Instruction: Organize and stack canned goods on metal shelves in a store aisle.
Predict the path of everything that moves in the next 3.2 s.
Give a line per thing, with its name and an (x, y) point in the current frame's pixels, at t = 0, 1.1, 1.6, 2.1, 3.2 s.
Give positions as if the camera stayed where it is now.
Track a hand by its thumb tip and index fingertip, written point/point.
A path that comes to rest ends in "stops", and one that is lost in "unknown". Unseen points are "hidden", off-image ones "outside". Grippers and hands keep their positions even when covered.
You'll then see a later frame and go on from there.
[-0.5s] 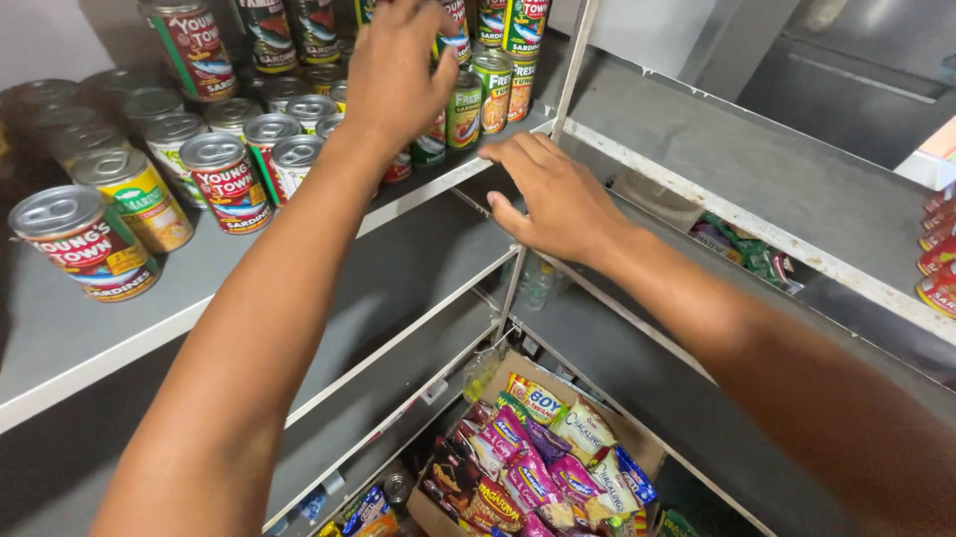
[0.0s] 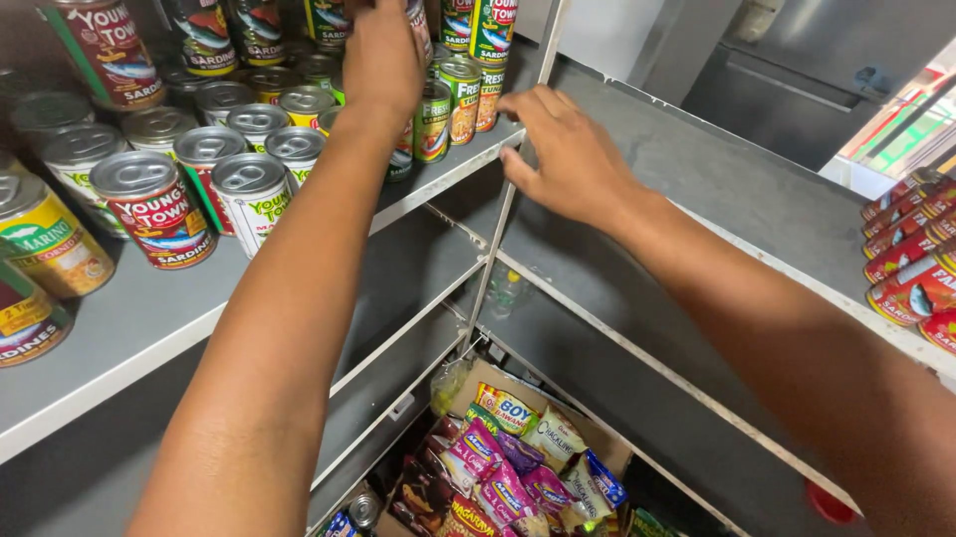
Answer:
green Young's Town sardine can: (418, 33) (414, 14) (433, 2) outside outside
green Young's Town sardine can: (494, 27) (516, 30) (689, 129) outside outside
left hand: (420, 30)/outside (421, 41)/outside (440, 30)/outside outside outside
right hand: (506, 157)/(501, 106) (509, 45)/(544, 27) (711, 153)/(748, 103) outside outside

